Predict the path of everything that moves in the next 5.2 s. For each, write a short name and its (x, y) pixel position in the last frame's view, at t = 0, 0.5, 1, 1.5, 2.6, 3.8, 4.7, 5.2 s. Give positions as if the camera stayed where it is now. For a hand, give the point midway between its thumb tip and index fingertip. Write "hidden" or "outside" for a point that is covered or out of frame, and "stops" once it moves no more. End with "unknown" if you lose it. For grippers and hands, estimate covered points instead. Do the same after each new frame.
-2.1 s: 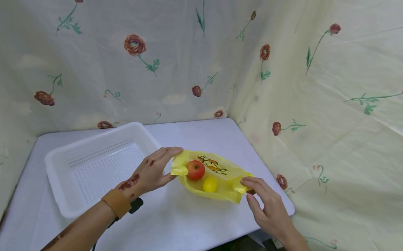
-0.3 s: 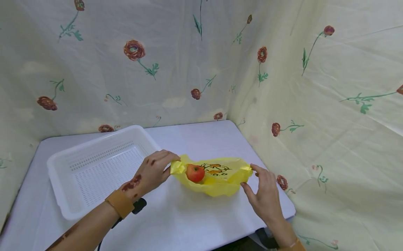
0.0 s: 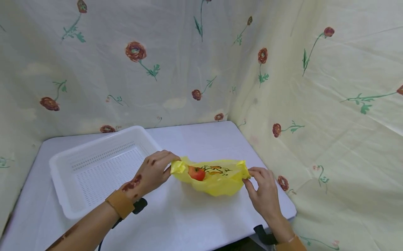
yellow plastic bag: (211, 177) (210, 177) (209, 179) (209, 182) (207, 184) (206, 185) (204, 182) (203, 182)
left hand: (189, 162) (191, 159) (199, 159) (209, 157) (218, 157) (217, 155) (201, 155) (191, 157)
right hand: (249, 173) (246, 168) (237, 164) (222, 157) (210, 166) (206, 161) stops

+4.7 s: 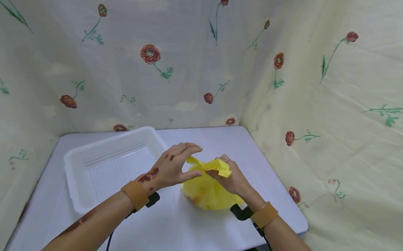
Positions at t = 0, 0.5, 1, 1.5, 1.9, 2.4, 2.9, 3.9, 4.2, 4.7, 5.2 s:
left hand: (210, 160) (200, 161) (199, 158) (198, 163) (201, 169) (209, 175) (215, 179) stops

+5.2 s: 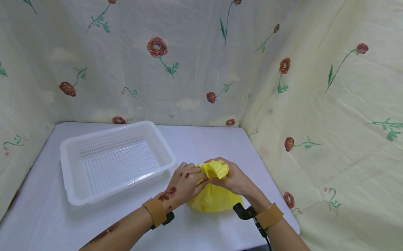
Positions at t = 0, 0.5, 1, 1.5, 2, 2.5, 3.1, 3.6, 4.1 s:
left hand: (216, 177) (216, 176) (209, 170) (205, 168) (202, 165) (210, 172) stops

